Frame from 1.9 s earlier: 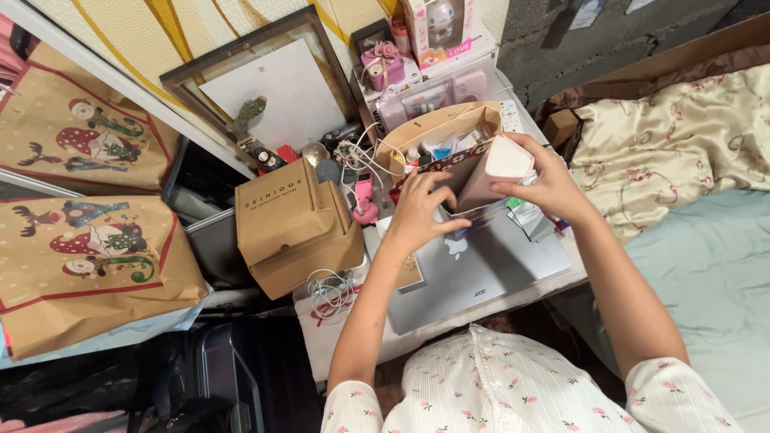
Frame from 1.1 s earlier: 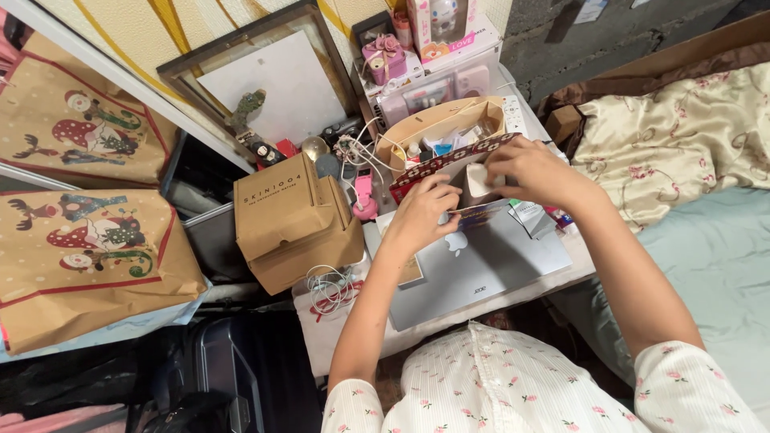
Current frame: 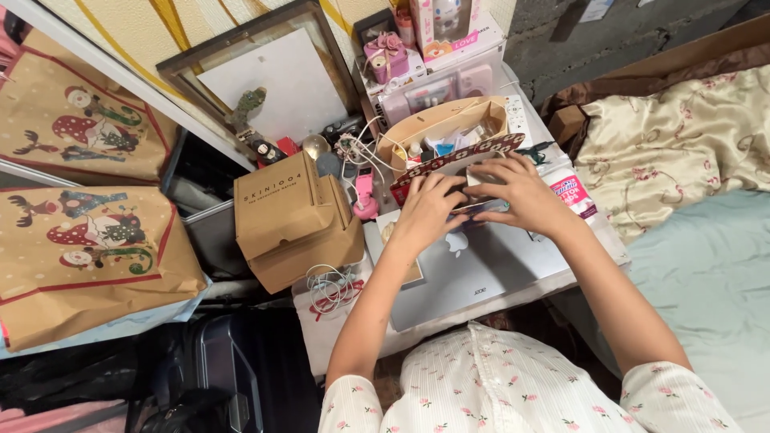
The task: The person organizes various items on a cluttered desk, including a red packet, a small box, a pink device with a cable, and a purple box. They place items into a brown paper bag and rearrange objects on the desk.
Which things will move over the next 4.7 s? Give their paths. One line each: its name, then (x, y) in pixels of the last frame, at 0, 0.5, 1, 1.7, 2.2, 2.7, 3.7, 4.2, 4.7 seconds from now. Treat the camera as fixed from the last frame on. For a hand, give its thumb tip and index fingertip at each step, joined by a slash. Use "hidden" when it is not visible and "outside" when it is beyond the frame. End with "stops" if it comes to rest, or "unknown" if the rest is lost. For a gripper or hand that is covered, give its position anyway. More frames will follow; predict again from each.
pink handheld fan device: (365, 197) (365, 197) (365, 197) (365, 197) (365, 197) (365, 195) (419, 225) (442, 225) (511, 242)
white charging cable: (360, 152) (360, 152) (360, 152) (360, 152) (368, 159) (352, 142) (351, 191) (357, 201) (390, 225)
left hand: (464, 217)/(461, 202) (457, 206)/(447, 185) (376, 210)/(372, 200) (374, 183)/(356, 165) (371, 176)/(360, 166) (338, 143)/(339, 140) (328, 179)/(324, 184) (366, 211)/(395, 192) (469, 230)/(442, 175)
right hand: (473, 221)/(469, 195) (475, 214)/(469, 192) (451, 221)/(444, 206) (409, 261)/(406, 258) (426, 266)/(421, 264) (430, 260)/(425, 256) (397, 233)/(401, 210) (432, 245)/(440, 228) (486, 252)/(496, 245)

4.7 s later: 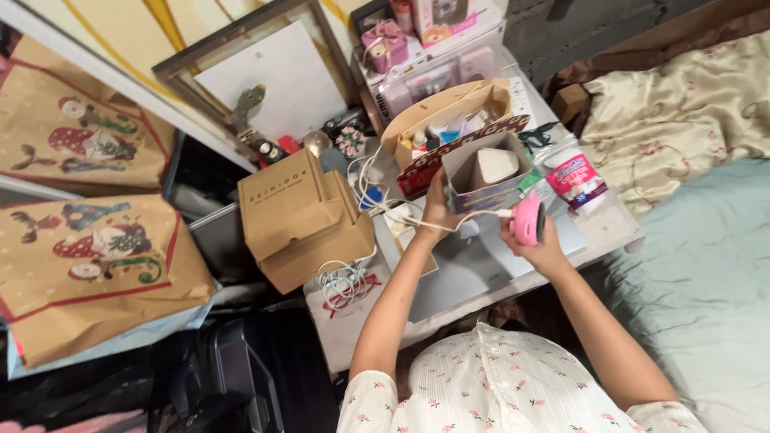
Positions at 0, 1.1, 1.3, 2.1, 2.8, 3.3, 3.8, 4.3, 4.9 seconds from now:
pale pink rectangular container: (494, 167) (494, 167) (494, 167) (494, 167) (494, 167) (492, 194) (504, 155) (504, 155) (540, 140)
open purple box: (486, 176) (492, 151) (492, 151) (492, 151) (501, 182) (491, 182) (491, 182) (472, 167) (504, 159)
pink handheld fan device: (527, 221) (526, 195) (494, 197) (451, 211) stops
white charging cable: (403, 214) (403, 226) (386, 235) (371, 188) stops
left hand: (479, 215)/(448, 162) (460, 210)/(436, 178) (425, 221)/(426, 211) (397, 198)/(388, 180) (495, 211)/(477, 207) (485, 209)/(481, 184) (476, 204)/(466, 184) (470, 188)/(447, 161) (491, 191)/(471, 168)
right hand: (499, 236)/(508, 228) (497, 227)/(504, 215) (467, 242)/(475, 219) (471, 207)/(469, 205) (526, 193)/(529, 175) (493, 201)/(501, 186) (532, 188)/(522, 165) (529, 187)/(524, 166) (526, 165)/(523, 150)

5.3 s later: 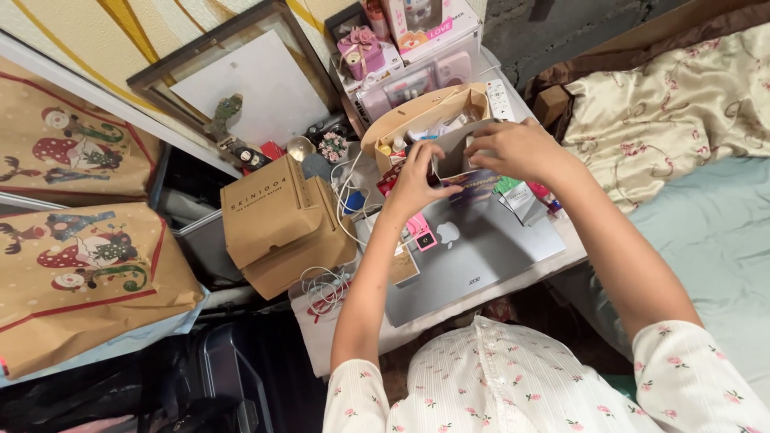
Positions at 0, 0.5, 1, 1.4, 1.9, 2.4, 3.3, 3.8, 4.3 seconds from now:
pale pink rectangular container: (476, 154) (472, 169) (476, 165) (479, 154) (474, 145) stops
pink handheld fan device: (420, 230) (420, 230) (420, 230) (420, 230) (420, 230) (420, 230) (367, 210) (391, 186) (436, 204)
white charging cable: (346, 200) (346, 200) (346, 200) (346, 200) (346, 200) (346, 200) (333, 206) (330, 212) (388, 243)
small white and gold box: (402, 261) (402, 261) (402, 261) (402, 261) (402, 261) (390, 252) stops
left hand: (461, 190)/(440, 160) (465, 204)/(454, 165) (463, 197)/(457, 155) (465, 193)/(453, 148) (445, 198)/(415, 147) (434, 241)/(406, 208) (400, 228)/(398, 224) (327, 212)/(324, 208) (392, 225)/(396, 205)
right hand: (470, 159)/(471, 158) (480, 183)/(468, 151) (483, 180)/(476, 143) (467, 167)/(463, 144) (469, 153)/(470, 147) (430, 226)/(428, 224) (403, 227)/(406, 213) (442, 197)/(446, 170) (437, 212)/(445, 216)

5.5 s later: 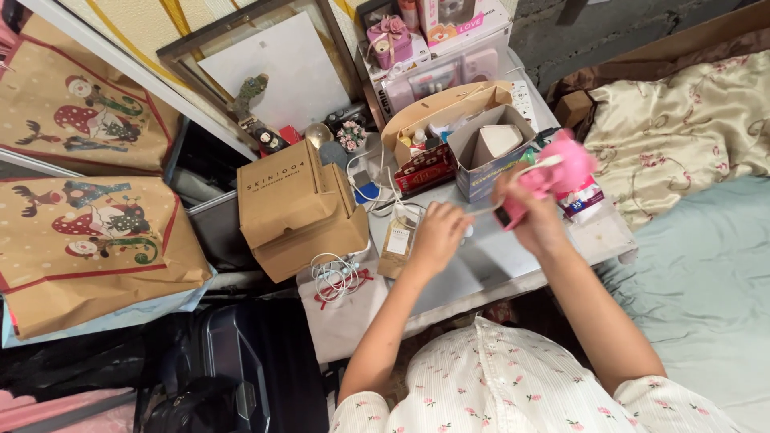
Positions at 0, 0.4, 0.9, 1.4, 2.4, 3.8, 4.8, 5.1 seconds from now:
pink handheld fan device: (551, 176) (710, 150) (696, 148) (497, 179) (722, 146) (528, 169) (505, 204) (507, 195)
white charging cable: (475, 213) (471, 173) (429, 197) (438, 217) (412, 180) (426, 181) (427, 246) (431, 241)
left hand: (471, 219)/(463, 224) (370, 178)/(375, 175) (352, 137)/(362, 137) (458, 159)/(446, 163) (212, 186)/(236, 211) (353, 193)/(360, 216) (374, 233)/(399, 200) (410, 251)/(439, 256)
right hand: (506, 182)/(509, 183) (671, 133)/(677, 147) (615, 152)/(631, 151) (447, 200)/(449, 190) (680, 119)/(670, 142) (472, 187)/(473, 154) (457, 227)/(452, 207) (463, 213)/(459, 198)

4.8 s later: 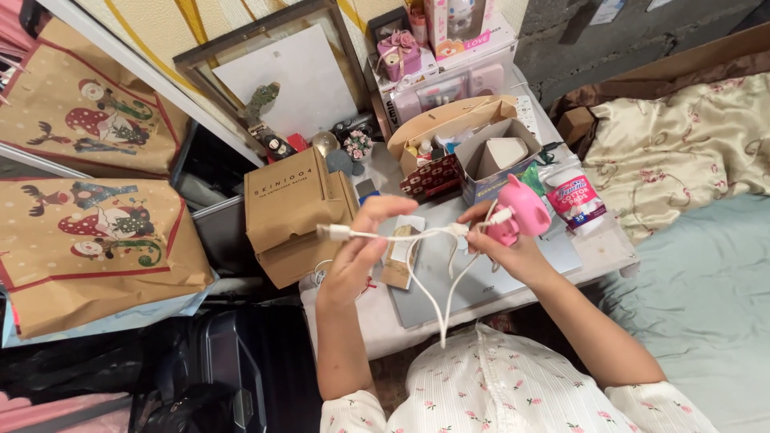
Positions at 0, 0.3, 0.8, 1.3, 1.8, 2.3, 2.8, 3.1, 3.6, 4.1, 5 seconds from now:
pink handheld fan device: (519, 212) (521, 205) (549, 205) (535, 197) (578, 187) (525, 213) (520, 215) (526, 206) (506, 221) (516, 233) (532, 232)
white charging cable: (439, 253) (444, 249) (442, 250) (416, 250) (415, 186) (417, 208) (437, 201) (394, 199) (482, 227) (488, 230) (492, 228)
left hand: (385, 239)/(410, 207) (421, 257)/(449, 263) (412, 276)/(425, 245) (322, 222)/(339, 202) (319, 224)/(324, 218) (406, 254)/(411, 242) (408, 224)/(406, 215) (322, 196)/(311, 186) (485, 239)/(475, 228) (496, 240)/(481, 239) (486, 242)/(458, 237)
right hand: (465, 235)/(459, 215) (470, 222)/(465, 207) (493, 217)/(493, 207) (486, 215)/(492, 202) (526, 201)/(529, 189) (491, 234)/(484, 220) (490, 218)/(483, 217) (501, 218)/(505, 227) (475, 246)/(469, 210) (481, 265)/(477, 237) (480, 253)/(485, 238)

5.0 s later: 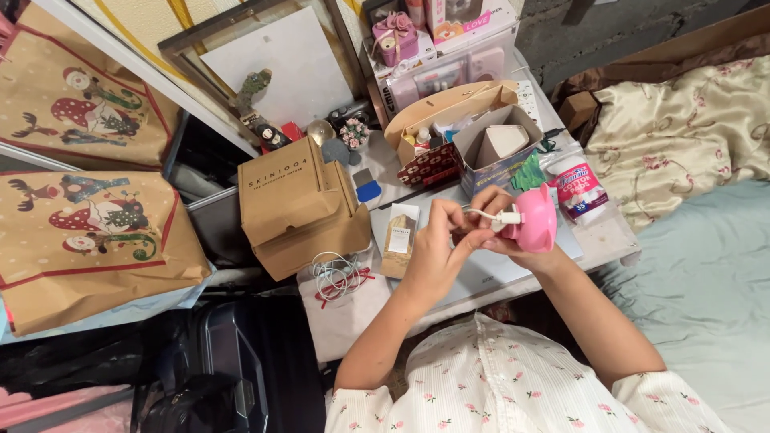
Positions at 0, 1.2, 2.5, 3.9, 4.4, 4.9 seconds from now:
pink handheld fan device: (532, 220) (727, 150) (741, 166) (484, 183) (531, 154) (579, 138)
white charging cable: (491, 216) (461, 190) (475, 198) (439, 275) (464, 233) (477, 192)
left hand: (484, 230)/(455, 225) (385, 195)/(377, 199) (259, 220)/(244, 248) (428, 187)/(464, 156) (506, 244)/(480, 175) (428, 217)/(423, 219)
right hand: (478, 242)/(483, 226) (657, 156)/(667, 158) (754, 134)/(754, 139) (443, 224)/(449, 192) (478, 171)/(481, 162) (525, 154)/(533, 144)

